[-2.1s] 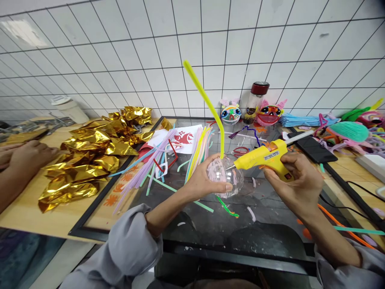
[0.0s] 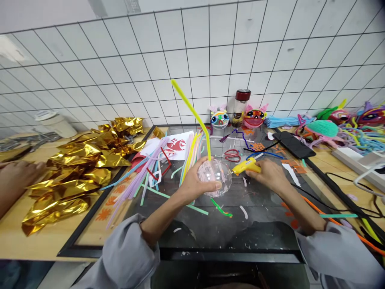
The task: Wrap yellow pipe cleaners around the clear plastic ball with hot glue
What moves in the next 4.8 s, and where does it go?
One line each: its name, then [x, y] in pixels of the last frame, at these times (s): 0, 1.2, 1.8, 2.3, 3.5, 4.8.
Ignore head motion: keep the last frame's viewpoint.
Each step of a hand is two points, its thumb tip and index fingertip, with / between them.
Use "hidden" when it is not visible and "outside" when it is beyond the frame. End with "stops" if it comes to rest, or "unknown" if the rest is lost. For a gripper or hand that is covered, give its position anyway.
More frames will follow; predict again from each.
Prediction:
yellow pipe cleaner: [195, 114] [265, 181] [264, 201] [258, 215] [246, 216] [245, 212]
right hand: [246, 170]/[256, 172] [234, 170]/[223, 167] [230, 179]/[222, 178] [229, 183]/[221, 183] [229, 187]/[215, 182] [222, 187]/[215, 181]

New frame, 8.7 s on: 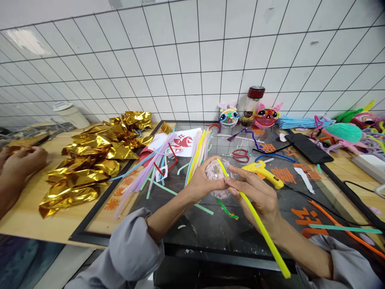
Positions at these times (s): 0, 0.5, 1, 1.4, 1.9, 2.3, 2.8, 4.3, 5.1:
yellow pipe cleaner: [255, 215] [257, 212] [255, 214] [255, 218] [253, 217] [254, 219] [254, 220] [250, 219] [247, 224]
left hand: [230, 184]/[221, 161] [228, 184]/[222, 162] [227, 186]/[221, 162] [229, 186]/[221, 161] [230, 186]/[221, 161] [231, 185]/[221, 161] [231, 185]/[222, 162] [214, 154]/[220, 164] [219, 167]/[219, 164]

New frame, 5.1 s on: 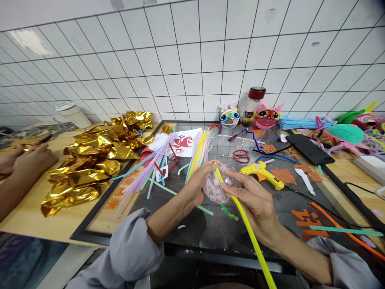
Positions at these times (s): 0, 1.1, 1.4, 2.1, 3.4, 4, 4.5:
yellow pipe cleaner: [247, 225] [251, 223] [251, 223] [251, 223] hidden [204, 168] [209, 170]
left hand: [220, 168]/[220, 165] [223, 168]/[223, 166] [218, 163]/[222, 166] [227, 172]/[224, 166] unknown
right hand: [235, 194]/[221, 188] [236, 192]/[222, 186] [236, 192]/[222, 186] [236, 191]/[222, 185] [233, 186]/[236, 160] [219, 196]/[226, 163] [222, 196]/[226, 165]

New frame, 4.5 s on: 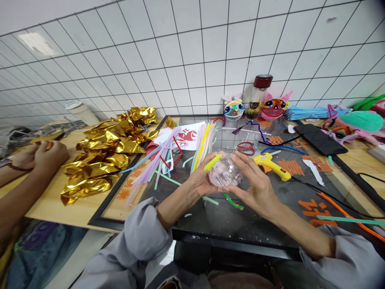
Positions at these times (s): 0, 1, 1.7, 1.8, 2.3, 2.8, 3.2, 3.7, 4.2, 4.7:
yellow pipe cleaner: [214, 161] [219, 165] [223, 165] [225, 166] [226, 166] [228, 171] [225, 169] [224, 168] [233, 183] [249, 205]
left hand: [218, 155]/[226, 158] [218, 155]/[226, 158] [220, 155]/[227, 159] [219, 155]/[228, 158] [221, 156]/[227, 160] [222, 157]/[226, 163] [221, 156]/[226, 162] [221, 156]/[227, 159] [223, 156]/[227, 161] [232, 167]/[226, 151]
right hand: [226, 186]/[231, 156] [226, 187]/[231, 157] [225, 188]/[230, 158] [225, 188]/[230, 158] [226, 188]/[231, 161] [227, 189]/[227, 160] [225, 192]/[227, 160] [224, 192]/[228, 159] [225, 190]/[229, 161] [233, 188]/[239, 175]

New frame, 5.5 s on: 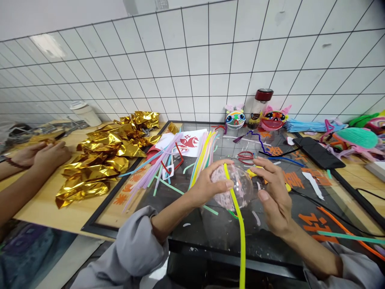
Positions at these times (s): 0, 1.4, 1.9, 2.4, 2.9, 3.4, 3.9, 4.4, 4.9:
clear plastic ball: [232, 187] [238, 201] [242, 207] [240, 205] [209, 166] [220, 172] [233, 193] [234, 199] [234, 197]
yellow pipe cleaner: [241, 222] [242, 235] [235, 233] [231, 233] [154, 181] [170, 189] [242, 227] [229, 232] [229, 231]
left hand: [235, 184]/[234, 165] [247, 208]/[241, 168] [243, 218]/[241, 165] [236, 203]/[235, 163] [201, 152]/[219, 151] [212, 157]/[227, 159] [236, 183]/[235, 168] [234, 176]/[237, 181] [234, 178]/[235, 181]
right hand: [258, 192]/[249, 172] [255, 189]/[238, 182] [262, 181]/[242, 177] [259, 183]/[239, 178] [270, 168]/[247, 161] [245, 193]/[248, 159] [231, 226]/[231, 175] [235, 234]/[227, 179] [234, 222]/[227, 193]

